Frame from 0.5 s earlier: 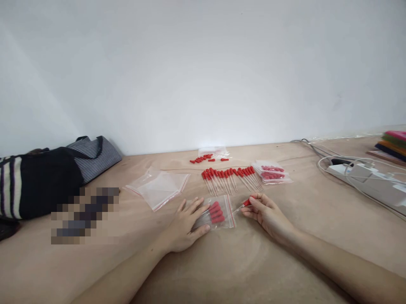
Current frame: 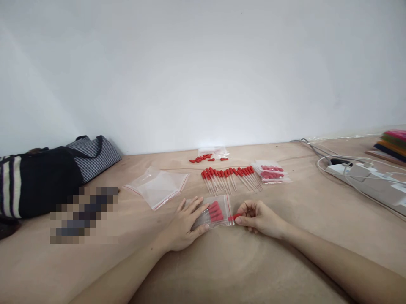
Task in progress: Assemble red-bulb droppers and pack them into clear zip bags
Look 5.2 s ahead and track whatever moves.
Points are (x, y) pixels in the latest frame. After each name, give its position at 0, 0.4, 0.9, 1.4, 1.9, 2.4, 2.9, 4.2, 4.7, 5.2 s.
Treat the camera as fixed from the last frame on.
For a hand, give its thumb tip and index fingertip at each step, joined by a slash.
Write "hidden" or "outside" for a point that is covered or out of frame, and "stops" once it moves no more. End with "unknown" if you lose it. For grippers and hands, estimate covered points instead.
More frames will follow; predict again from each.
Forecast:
clear zip bag: hidden hidden (210, 213) (210, 214) (210, 213) (209, 216) (200, 208) (199, 202) (199, 197) (198, 194)
red-bulb dropper: (229, 219) (222, 218) (218, 222) (214, 226) (210, 225) (205, 223) hidden hidden hidden hidden
right hand: (235, 221)/(241, 219) (233, 217)/(232, 214) (230, 223)/(231, 222) (228, 227)/(225, 229) (221, 227)/(224, 220) (234, 211)/(226, 201) (219, 212)/(216, 211) (217, 209)/(219, 211) (210, 206)/(215, 210) (204, 204)/(207, 207)

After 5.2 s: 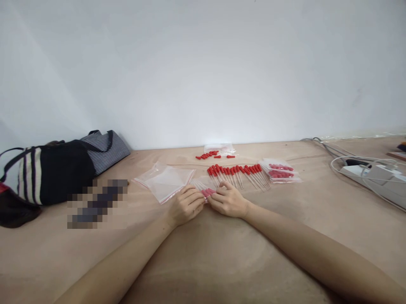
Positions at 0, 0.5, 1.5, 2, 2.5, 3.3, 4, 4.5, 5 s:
clear zip bag: (204, 189) (204, 188) (207, 187) (258, 170) (274, 167) (273, 164) stops
left hand: (204, 201)/(207, 202) (201, 200)/(204, 202) (204, 203)/(193, 207) (199, 202)/(200, 203) (199, 201)/(200, 204) (188, 191)/(183, 185) (194, 184)/(190, 186) (199, 181)/(192, 180) unknown
right hand: (210, 199)/(213, 202) (215, 197)/(219, 202) (221, 195)/(211, 191) (266, 174)/(259, 167) (285, 169)/(283, 163) (250, 184)/(250, 180) (249, 180)/(253, 183) stops

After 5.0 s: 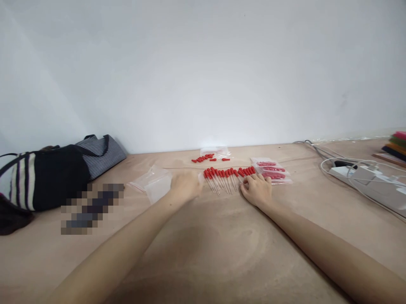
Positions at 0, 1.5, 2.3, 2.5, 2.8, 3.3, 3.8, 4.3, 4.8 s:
clear zip bag: hidden (196, 211) (198, 208) (201, 207) (201, 208) (201, 208) (202, 208) (206, 211) (210, 212)
red-bulb dropper: hidden hidden hidden hidden (238, 180) (240, 179) (238, 194) (215, 217) (213, 216)
right hand: (242, 183)/(246, 185) (229, 235)/(216, 218) (230, 241)/(212, 208) (231, 240)/(214, 211) (238, 186)/(236, 184) (235, 175)/(239, 168) (239, 190)/(244, 184) (227, 215)/(225, 207) (226, 221)/(230, 211)

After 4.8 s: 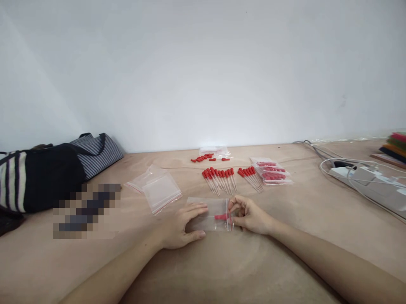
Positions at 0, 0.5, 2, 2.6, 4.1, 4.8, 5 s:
red-bulb dropper: (246, 177) (246, 177) (244, 201) (229, 216) (211, 221) stops
red-bulb dropper: hidden hidden hidden hidden (249, 178) (249, 194) (238, 197)
left hand: (205, 233)/(211, 210) (208, 229)/(214, 211) (208, 228)/(213, 210) (207, 222)/(213, 209) unknown
right hand: (226, 223)/(230, 212) (226, 217)/(225, 200) (244, 195)/(248, 187) (236, 218)/(238, 214) (244, 177)/(246, 177) (247, 189)/(251, 180) (242, 193)/(240, 188)

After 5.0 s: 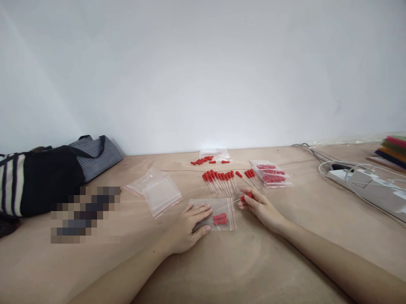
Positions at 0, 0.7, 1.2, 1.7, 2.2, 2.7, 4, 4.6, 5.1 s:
red-bulb dropper: (240, 199) (224, 213) (215, 216) (213, 215) (213, 215) (213, 215) hidden hidden hidden
red-bulb dropper: (244, 180) (244, 180) (244, 180) (244, 180) (244, 173) (250, 197) (217, 208) (212, 211) (211, 211)
right hand: (243, 195)/(241, 190) (232, 212)/(231, 211) (226, 212)/(225, 218) (243, 175)/(244, 171) (242, 172)/(242, 173) (253, 195)/(257, 195) (227, 201)/(232, 200) (223, 210)/(218, 211) (246, 193)/(243, 193)

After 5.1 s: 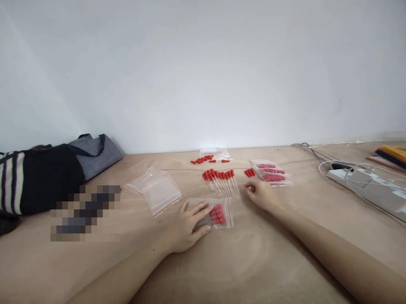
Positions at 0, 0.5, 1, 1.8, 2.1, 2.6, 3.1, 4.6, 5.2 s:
clear zip bag: (211, 214) (212, 214) (211, 214) (211, 214) (211, 216) (212, 216) (212, 215) (216, 220) (216, 221)
red-bulb dropper: (251, 178) (247, 183) (245, 182) (251, 196) (241, 202) (227, 206) (221, 208) stops
right hand: (245, 193)/(243, 192) (247, 187)/(253, 196) (246, 187)/(244, 182) (248, 192)/(251, 194) (239, 202)/(244, 203) (238, 204)/(235, 197) (231, 205)/(230, 201) (235, 218)/(231, 213) (232, 214)/(233, 212)

